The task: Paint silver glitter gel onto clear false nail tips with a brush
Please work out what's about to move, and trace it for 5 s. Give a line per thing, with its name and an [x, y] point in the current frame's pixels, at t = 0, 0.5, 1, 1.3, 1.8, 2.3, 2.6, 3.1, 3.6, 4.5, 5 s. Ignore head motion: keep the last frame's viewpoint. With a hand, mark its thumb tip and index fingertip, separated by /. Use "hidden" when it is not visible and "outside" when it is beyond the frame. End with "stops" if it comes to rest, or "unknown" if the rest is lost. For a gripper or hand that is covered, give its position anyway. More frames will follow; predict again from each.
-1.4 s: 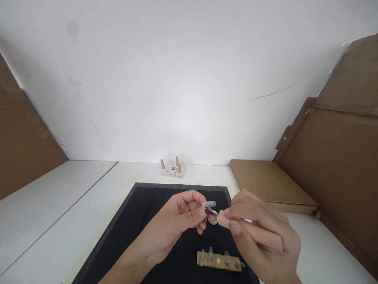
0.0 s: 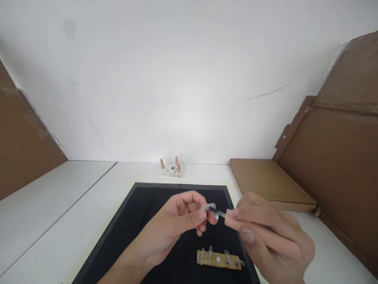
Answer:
peach-handled nail brush: [259, 232] [260, 229] [260, 228] [260, 228] [261, 236] [259, 227] [260, 235] [260, 223] [258, 225] [257, 239] [264, 234]
clear nail tip on metal stand: [208, 207] [207, 208] [208, 209] [208, 210] [209, 217] [211, 224] [211, 217] [212, 221] [215, 223] [217, 219] [213, 221]
left hand: [213, 208]/[207, 215] [213, 210]/[207, 215] [213, 211]/[207, 216] [214, 212]/[207, 216] [212, 211]/[206, 213] [212, 217]/[207, 217] [211, 209]/[208, 212] [210, 214]/[208, 219] stops
right hand: [242, 216]/[230, 223] [243, 212]/[232, 221] [245, 212]/[239, 228] [242, 212]/[232, 224] [240, 228]/[231, 237] [238, 222]/[231, 223] [241, 228]/[233, 235] [241, 220]/[233, 224] [243, 222]/[235, 228] [242, 229]/[231, 242] [243, 228]/[235, 236]

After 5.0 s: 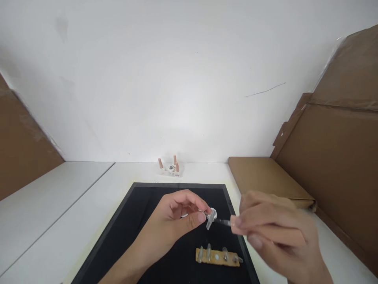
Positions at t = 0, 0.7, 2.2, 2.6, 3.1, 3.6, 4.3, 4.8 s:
peach-handled nail brush: [263, 231] [258, 231] [271, 198] [252, 205] [259, 257] [251, 265] outside outside
clear nail tip on metal stand: [210, 219] [208, 213] [193, 203] [189, 256] outside outside outside [213, 276]
wooden nail tip holder strip: [217, 258] [217, 258] [217, 258] [217, 258] [217, 258] [219, 265] [214, 283] [215, 281]
left hand: [210, 213]/[207, 215] [212, 211]/[208, 213] [199, 207]/[202, 210] [196, 261]/[193, 258] outside outside outside [211, 274]/[214, 281]
right hand: [241, 226]/[234, 235] [237, 226]/[228, 231] [253, 192]/[248, 202] [246, 205]/[237, 212] [253, 256]/[243, 247] [244, 263]/[236, 255] outside outside/[229, 281]

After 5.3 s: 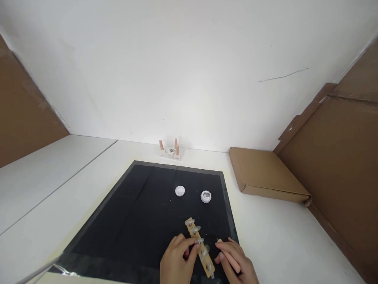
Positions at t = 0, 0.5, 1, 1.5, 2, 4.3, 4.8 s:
peach-handled nail brush: [229, 257] [229, 256] [229, 255] [229, 255] [228, 257] hidden [211, 194]
clear nail tip on metal stand: [205, 250] [205, 251] [205, 252] [205, 252] [206, 253] [180, 220] hidden
left hand: [196, 242]/[199, 245] [204, 248]/[205, 249] [202, 246]/[207, 258] [202, 247]/[206, 262] [203, 249]/[208, 262] [178, 220]/[181, 229] unknown

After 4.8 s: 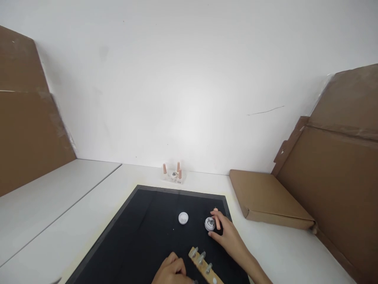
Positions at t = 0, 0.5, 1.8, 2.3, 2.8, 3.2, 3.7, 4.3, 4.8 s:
peach-handled nail brush: [217, 219] [210, 204] [229, 191] [237, 188] [262, 193] [255, 198] [244, 204] [250, 208] [242, 208]
small white jar of silver glitter gel: [210, 224] [201, 209] [217, 199] [222, 195] [213, 195] [206, 192] [208, 192] stops
right hand: [209, 224]/[210, 214] [203, 217]/[200, 200] [225, 208]/[217, 190] [230, 202]/[225, 182] [257, 202]/[244, 185] [245, 202]/[234, 190] [234, 201]/[229, 194] [239, 203]/[235, 202] [233, 202]/[226, 200]

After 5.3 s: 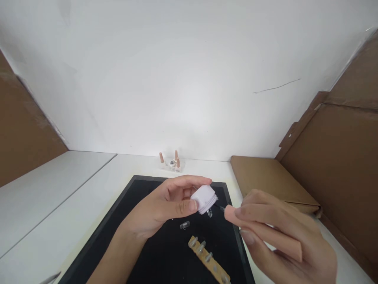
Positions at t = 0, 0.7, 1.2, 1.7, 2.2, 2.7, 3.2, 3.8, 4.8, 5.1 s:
peach-handled nail brush: [260, 230] [241, 220] [240, 214] [244, 203] [256, 213] [247, 218] [248, 219] [247, 206] [247, 207] [239, 211]
small white jar of silver glitter gel: [204, 199] [207, 198] [207, 200] [212, 202] [212, 202] [217, 200] [220, 199] [218, 201] [209, 195] [209, 194]
left hand: [202, 203]/[212, 183] [209, 199]/[214, 183] [208, 199]/[213, 184] [207, 202]/[214, 186] [204, 200]/[212, 185] [208, 197]/[216, 185] [209, 199]/[217, 184] [208, 201]/[213, 182] [207, 205]/[202, 184] [209, 208]/[201, 185]
right hand: [241, 222]/[234, 221] [230, 214]/[220, 216] [229, 212]/[220, 218] [234, 200]/[233, 220] [239, 211]/[237, 217] [235, 219]/[222, 220] [238, 224]/[222, 218] [234, 208]/[229, 215] [234, 205]/[229, 200] [230, 205]/[220, 196]

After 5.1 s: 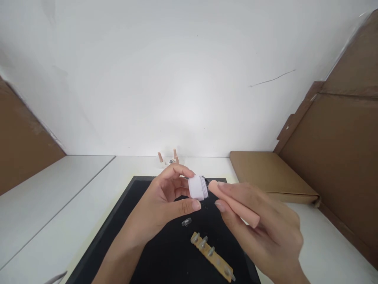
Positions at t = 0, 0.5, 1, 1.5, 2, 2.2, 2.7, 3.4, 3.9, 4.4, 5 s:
peach-handled nail brush: [233, 203] [232, 202] [247, 191] [250, 175] [247, 176] [245, 177] [240, 183] [241, 182] [239, 182] [240, 182] [274, 215]
clear nail tip on metal stand: [187, 222] [187, 222] [187, 222] [187, 222] [187, 222] [187, 222] [187, 222] [187, 222] [187, 224] [181, 204] [201, 191]
small white jar of silver glitter gel: hidden hidden [201, 191] [202, 190] [220, 198] [225, 210] [220, 227] [215, 230] stops
left hand: [204, 202]/[196, 181] [203, 204]/[197, 183] [201, 204]/[199, 184] [203, 202]/[197, 184] [223, 209]/[215, 191] [224, 219]/[221, 202] [221, 228]/[218, 213] [189, 219]/[192, 201] [186, 232]/[188, 224] [184, 205]/[186, 208] [199, 191]/[210, 196]
right hand: [224, 198]/[213, 189] [222, 197]/[213, 197] [234, 187]/[231, 194] [250, 167]/[238, 179] [245, 162]/[237, 181] [239, 166]/[236, 186] [231, 173]/[231, 191] [232, 174]/[235, 194] [230, 175]/[232, 192] [231, 175]/[231, 192] [259, 213]/[250, 207]

